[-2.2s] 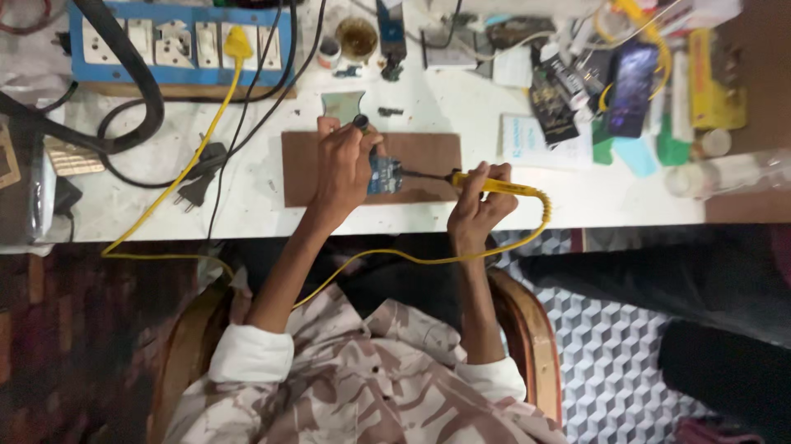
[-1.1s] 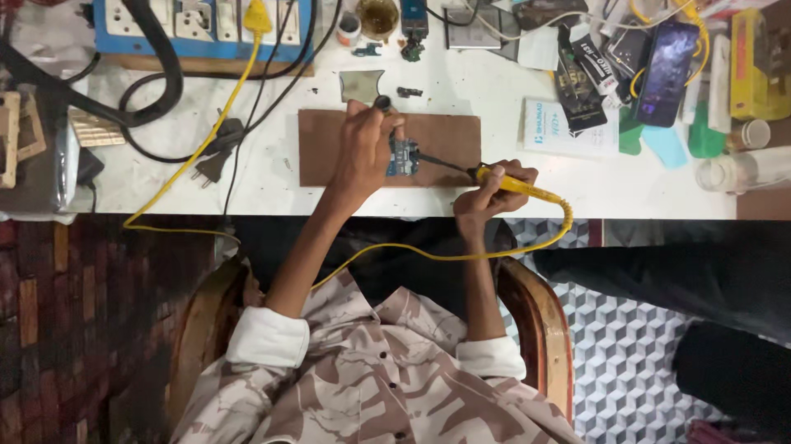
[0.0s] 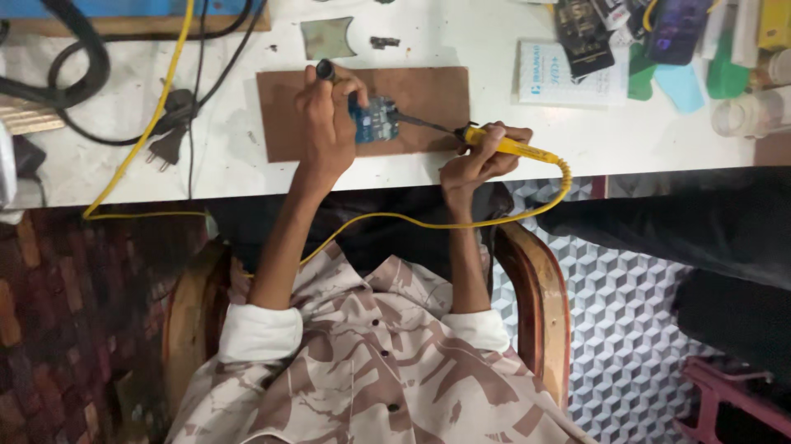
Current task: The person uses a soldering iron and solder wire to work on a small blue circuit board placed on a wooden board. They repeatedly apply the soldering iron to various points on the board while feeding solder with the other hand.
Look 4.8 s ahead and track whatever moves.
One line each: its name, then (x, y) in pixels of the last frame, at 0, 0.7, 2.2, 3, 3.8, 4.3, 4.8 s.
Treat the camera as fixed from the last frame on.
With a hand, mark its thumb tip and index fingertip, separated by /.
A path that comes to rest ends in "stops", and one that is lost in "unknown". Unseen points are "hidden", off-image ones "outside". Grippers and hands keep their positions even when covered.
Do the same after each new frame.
yellow soldering iron: (484, 138) (489, 138) (478, 139) (479, 136) (476, 144) (476, 147) (515, 96)
left hand: (345, 73)/(351, 80) (349, 79)/(360, 80) (336, 83)/(342, 92) (334, 86)/(346, 95) stops
right hand: (505, 125)/(494, 127) (496, 132)/(500, 128) (489, 138)/(485, 128) (491, 127)/(488, 127) (484, 137)/(486, 139) (484, 144)/(486, 138) (526, 96)/(522, 86)

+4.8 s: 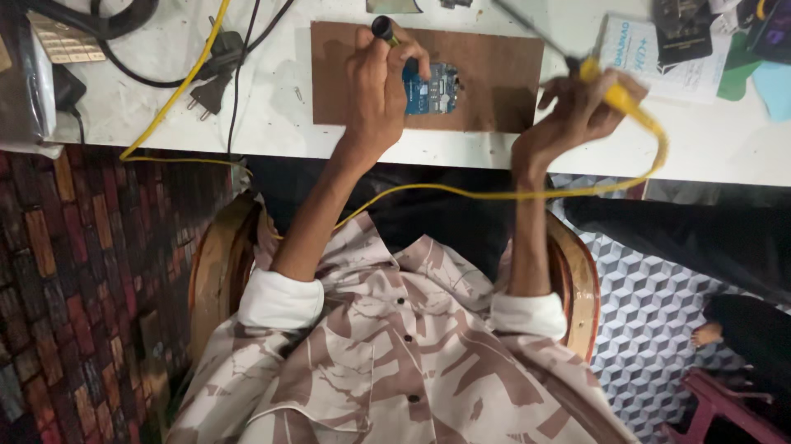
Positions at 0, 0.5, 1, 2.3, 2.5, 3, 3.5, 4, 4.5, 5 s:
yellow soldering iron: (596, 79) (581, 11) outside outside outside outside (565, 119) (539, 128) (545, 132) (544, 134)
left hand: (399, 44)/(409, 60) (396, 41)/(408, 45) (395, 35)/(406, 44) (404, 34)/(413, 48) (406, 30)/(413, 47) (411, 30)/(421, 45) (391, 36)/(402, 40) (394, 37)/(405, 35) (395, 41)/(405, 48) (398, 42)/(414, 48)
right hand: (611, 80)/(604, 68) (523, 2)/(524, 10) outside outside outside outside (605, 122)/(573, 118) (576, 124)/(556, 128) (578, 131)/(555, 134) (571, 133)/(552, 140)

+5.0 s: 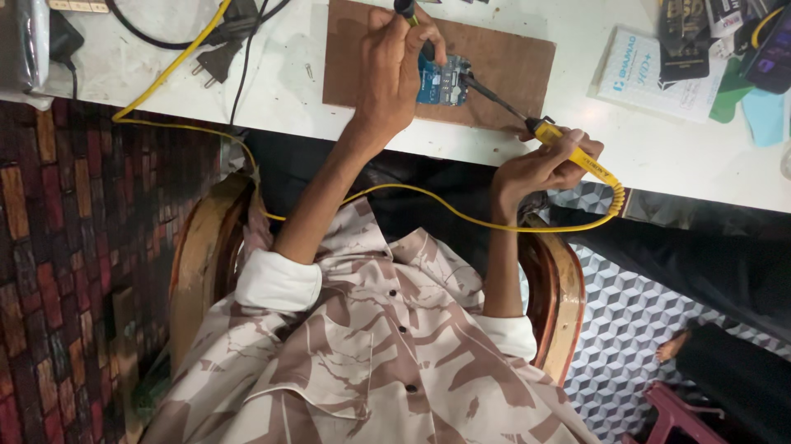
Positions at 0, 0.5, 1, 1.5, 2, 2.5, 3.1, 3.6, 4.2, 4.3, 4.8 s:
yellow soldering iron: (551, 136) (546, 137) (553, 129) (551, 137) (558, 142) (553, 132) (552, 111) (572, 103) (571, 131) stops
green and black screwdriver: (413, 19) (412, 18) (417, 17) (418, 23) (414, 25) hidden hidden (422, 23) (436, 26) (431, 25) (432, 37)
left hand: (425, 27)/(436, 36) (424, 26)/(435, 38) (427, 24)/(438, 35) (429, 31)/(438, 43) (428, 26)/(432, 43) (424, 23)/(435, 28) (425, 24)/(437, 30) (433, 25)/(441, 35) (447, 40)/(454, 55) (441, 38)/(451, 52) (434, 41)/(452, 44)
right hand: (578, 136)/(558, 142) (577, 135)/(558, 145) (577, 120)/(566, 131) (583, 136)/(559, 142) (591, 144)/(562, 144) (585, 129)/(557, 137) (574, 108)/(566, 107) (614, 94)/(590, 106) (604, 128)/(584, 134) (603, 128)/(582, 133) (597, 126)/(574, 133)

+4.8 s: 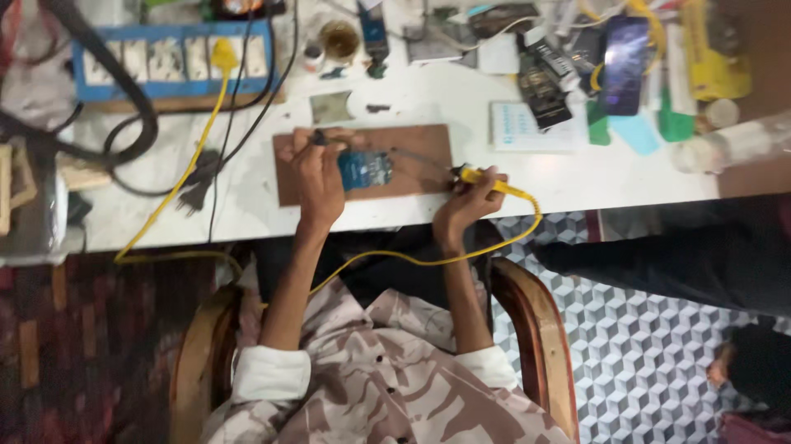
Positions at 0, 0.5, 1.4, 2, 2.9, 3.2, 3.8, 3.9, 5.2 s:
yellow soldering iron: (472, 176) (479, 178) (497, 186) (453, 178) (471, 173) (472, 166) (481, 167) (480, 168) (468, 169)
green and black screwdriver: (331, 141) (366, 139) (366, 139) (366, 139) (366, 139) (366, 139) (367, 137) (371, 137) (345, 138)
left hand: (332, 144)/(348, 142) (361, 156)/(387, 102) (631, 100)/(646, 18) (679, 104)/(686, 30) (305, 199)/(251, 179) (298, 195)/(272, 180) (345, 133)/(375, 123) (349, 136)/(373, 129) (352, 151)/(354, 140)
right hand: (493, 169)/(479, 179) (504, 170)/(487, 176) (447, 183)/(440, 192) (475, 171)/(460, 178) (495, 167)/(481, 172) (501, 162)/(485, 168) (511, 167)/(488, 172) (510, 168)/(489, 172) (495, 163)/(481, 172)

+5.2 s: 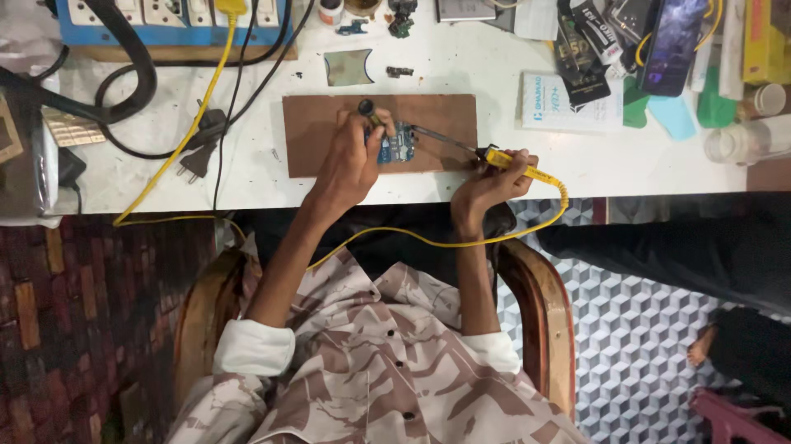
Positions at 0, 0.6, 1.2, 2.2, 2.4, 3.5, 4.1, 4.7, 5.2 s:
yellow soldering iron: (497, 158) (490, 174) (495, 174) (492, 174) (488, 174) (511, 152) (485, 160) (486, 145) (482, 141)
green and black screwdriver: (373, 117) (370, 138) (379, 139) (363, 123) (357, 125) (354, 123) (351, 120) (355, 121) (350, 115)
left hand: (379, 132)/(382, 120) (381, 150)/(381, 143) (384, 151)/(381, 142) (381, 142)/(358, 95) (378, 144)/(351, 95) (368, 140)/(356, 112) (370, 134)/(343, 94) (370, 135)/(351, 114) (369, 133)/(335, 87)
right hand: (527, 154)/(510, 162) (518, 173)/(502, 177) (521, 172)/(504, 177) (519, 170)/(504, 178) (519, 168)/(502, 176) (544, 145)/(524, 151) (518, 155)/(502, 157) (520, 125)/(499, 142) (501, 127)/(495, 135)

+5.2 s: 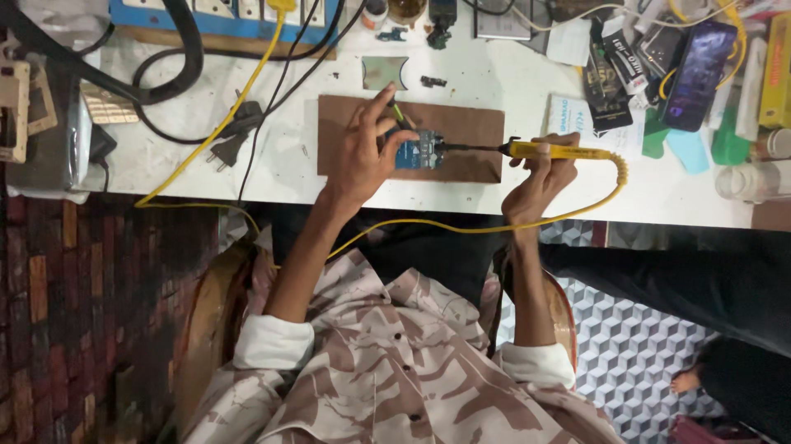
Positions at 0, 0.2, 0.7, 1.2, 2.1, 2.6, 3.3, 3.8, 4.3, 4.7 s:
yellow soldering iron: (525, 149) (523, 159) (516, 145) (530, 145) (499, 46) (472, 49) (601, 194) (614, 227) (552, 172) (518, 174)
green and black screwdriver: (398, 112) (399, 111) (398, 105) (397, 103) (406, 120) (385, 121) (394, 110) (387, 120) stops
left hand: (412, 132)/(391, 83) (410, 134)/(392, 85) (410, 123)/(389, 77) (411, 124)/(387, 77) (411, 137)/(392, 92) (403, 138)/(380, 93) (405, 133)/(383, 89) (400, 137)/(381, 94) (396, 140)/(375, 96) (403, 135)/(381, 91)
right hand: (548, 137)/(538, 144) (547, 148)/(536, 161) (538, 122)/(525, 148) (549, 130)/(540, 156) (481, 45)/(480, 36) (460, 50)/(465, 31) (618, 203)/(600, 206) (632, 228)/(613, 231) (588, 171)/(558, 178) (554, 165)/(538, 169)

